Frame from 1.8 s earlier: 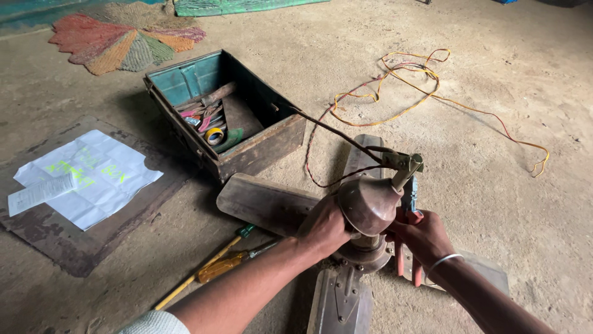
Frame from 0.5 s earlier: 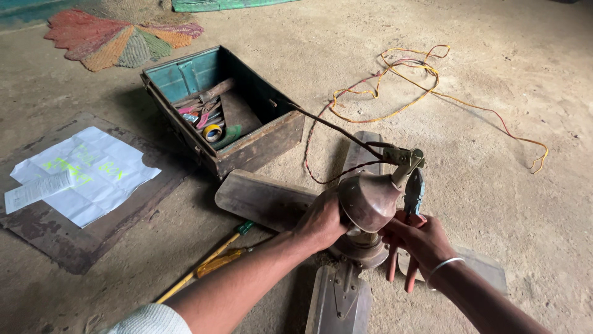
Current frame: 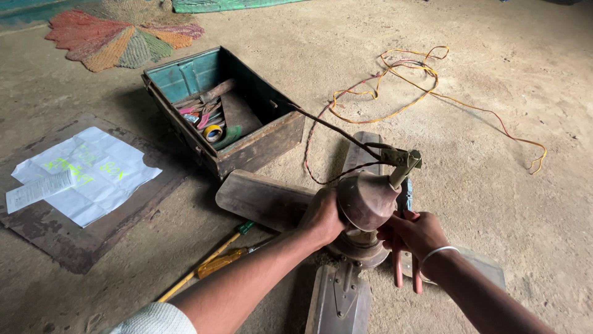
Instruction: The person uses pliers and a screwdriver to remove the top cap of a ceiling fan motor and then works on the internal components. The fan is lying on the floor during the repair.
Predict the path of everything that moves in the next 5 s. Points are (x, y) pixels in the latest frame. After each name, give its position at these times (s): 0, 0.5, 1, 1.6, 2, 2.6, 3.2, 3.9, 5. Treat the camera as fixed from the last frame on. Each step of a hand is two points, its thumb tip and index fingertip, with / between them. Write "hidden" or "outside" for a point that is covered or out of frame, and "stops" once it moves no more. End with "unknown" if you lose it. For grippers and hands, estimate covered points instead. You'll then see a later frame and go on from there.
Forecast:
left hand: (358, 213)/(353, 203) (358, 218)/(352, 193) (359, 218)/(353, 197) (355, 220)/(346, 194) (355, 221)/(347, 193) (355, 216)/(346, 196) (356, 219)/(349, 196) (353, 217)/(344, 193) (360, 216)/(354, 200)
right hand: (387, 218)/(386, 228) (387, 218)/(386, 229) (385, 218)/(385, 226) (391, 215)/(390, 225) (385, 216)/(388, 225) (389, 214)/(389, 225) (391, 211)/(388, 227) (387, 211)/(387, 225) (394, 207)/(387, 224)

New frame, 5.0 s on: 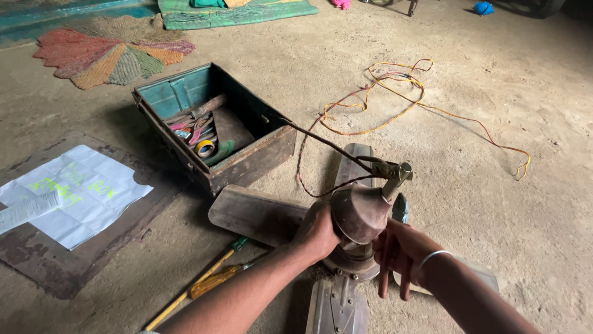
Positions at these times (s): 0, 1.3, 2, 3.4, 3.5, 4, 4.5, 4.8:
left hand: (354, 230)/(347, 214) (351, 231)/(355, 229) (355, 226)/(356, 223) (348, 233)/(352, 221) (345, 229)/(352, 215) (354, 231)/(352, 212) (352, 225)/(366, 209) (340, 233)/(330, 211)
right hand: (386, 219)/(381, 236) (380, 225)/(385, 230) (381, 226)/(382, 229) (380, 229)/(379, 237) (379, 229)/(379, 236) stops

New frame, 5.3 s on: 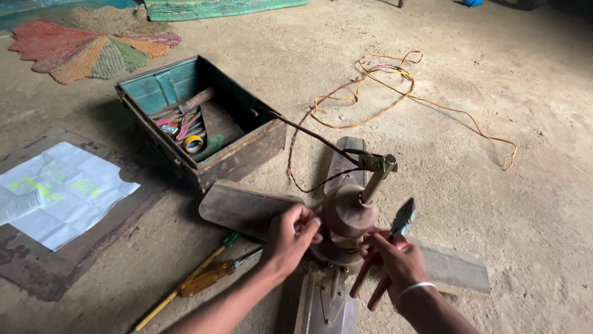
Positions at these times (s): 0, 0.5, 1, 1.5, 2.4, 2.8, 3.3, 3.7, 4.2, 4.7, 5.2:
red-handled pliers: (389, 249) (394, 273) (405, 270) (406, 269) (403, 270) (401, 274) (398, 279) (397, 279) (390, 275) (384, 273) (384, 273)
small metal bolt: hidden (361, 259) (365, 267) (361, 266) (358, 262) (362, 263) (365, 271) (364, 272) (358, 270) (353, 265) (351, 269)
left hand: (318, 222)/(317, 226) (355, 256)/(350, 258) (359, 262)/(358, 266) (352, 260)/(355, 266) (350, 257)/(351, 266) (354, 262)/(353, 267) (360, 278)/(359, 271) (359, 280)/(361, 262) (352, 275)/(353, 278) (349, 271)/(351, 281) (348, 271)/(351, 280)
right hand: (372, 236)/(368, 235) (374, 261)/(379, 256) (377, 269)/(388, 253) (375, 273)/(386, 253) (371, 271)/(383, 251) (376, 268)/(386, 257) (377, 262)/(379, 261) (374, 263)/(375, 263) (365, 261)/(369, 260) (360, 262)/(365, 261) (358, 261)/(364, 262)

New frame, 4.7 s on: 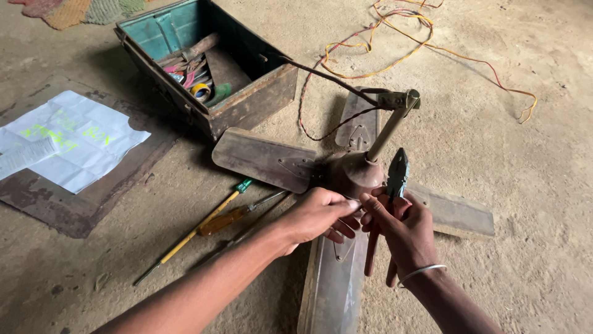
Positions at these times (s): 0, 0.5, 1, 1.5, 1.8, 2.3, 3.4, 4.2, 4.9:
red-handled pliers: (391, 211) (390, 211) (384, 213) (345, 227) (293, 243) (270, 259) (281, 249) stops
small metal bolt: (359, 204) (357, 208) (351, 213) hidden hidden hidden hidden hidden hidden
left hand: (356, 209)/(357, 219) (355, 209)/(356, 219) (345, 219)/(346, 219) (300, 232)/(300, 226) (263, 234)/(262, 229) (255, 238)/(257, 244) (367, 161)/(366, 144) (356, 145)/(353, 149) (343, 198)/(332, 153)
right hand: (367, 200)/(372, 201) (365, 199)/(371, 202) (358, 206)/(364, 201) (331, 210)/(329, 216) (289, 225)/(282, 235) (264, 243)/(259, 247) (373, 132)/(394, 122) (362, 131)/(372, 128) (371, 145)/(369, 137)

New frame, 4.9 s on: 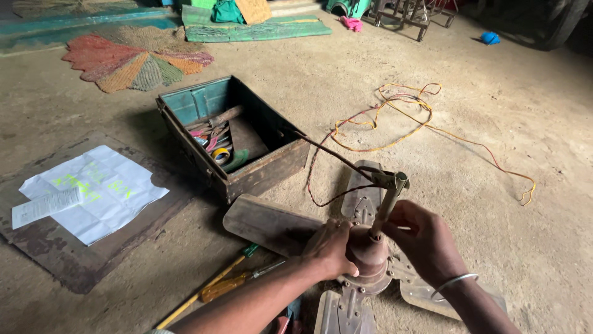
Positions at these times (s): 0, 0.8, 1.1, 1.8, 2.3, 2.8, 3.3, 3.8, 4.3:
amber-handled screwdriver: (237, 282) (237, 282) (237, 282) (237, 282) (237, 282) (237, 282) (233, 283) (229, 284) (228, 312)
brown bell-shaped fan cap: (367, 250) (379, 211) (392, 208) (371, 210) (377, 210) (359, 250) stops
left hand: (354, 275)/(344, 228) (358, 240)/(359, 193) (381, 238)/(370, 211) (371, 224)/(375, 229) (368, 243)/(376, 242) (319, 258)/(318, 249) (235, 283)/(237, 266) (224, 301)/(223, 293) (235, 316)/(230, 308)
right hand: (383, 227)/(381, 218) (368, 232)/(404, 198) (402, 213)/(417, 194) (385, 235)/(378, 231) (363, 251)/(361, 254) (333, 263)/(336, 259) (246, 277)/(251, 263) (236, 284)/(242, 269) (253, 280)/(259, 282)

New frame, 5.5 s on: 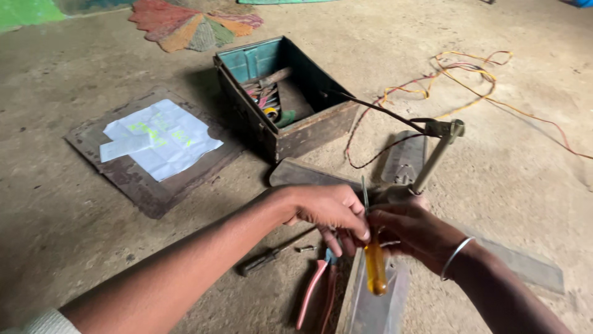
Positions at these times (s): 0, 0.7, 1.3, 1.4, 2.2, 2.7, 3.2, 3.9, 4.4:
amber-handled screwdriver: (372, 243) (465, 219) (459, 233) (458, 232) (480, 197) (482, 205) (459, 245) (462, 254) (464, 246)
brown bell-shaped fan cap: (405, 200) (399, 214) (405, 210) (405, 209) (435, 171) (434, 171) (433, 170) (429, 174) (438, 168)
ceiling fan with downrod: (394, 218) (394, 218) (394, 218) (394, 218) (394, 218) (399, 223) (398, 219) (398, 223) (404, 211)
left hand: (364, 235)/(363, 241) (397, 242)/(385, 211) (403, 227)/(379, 178) (403, 224)/(383, 179) (425, 195)/(408, 172) (416, 188)/(413, 180) (413, 182)/(410, 183) (412, 188)/(406, 185) (419, 182)/(415, 184)
right hand: (372, 216)/(360, 226) (461, 208)/(436, 204) (443, 203)/(435, 210) (439, 203)/(428, 209) (475, 166)/(471, 183) (477, 172)/(469, 193) (447, 213)/(427, 218) (446, 223)/(429, 225) (445, 227)/(431, 225)

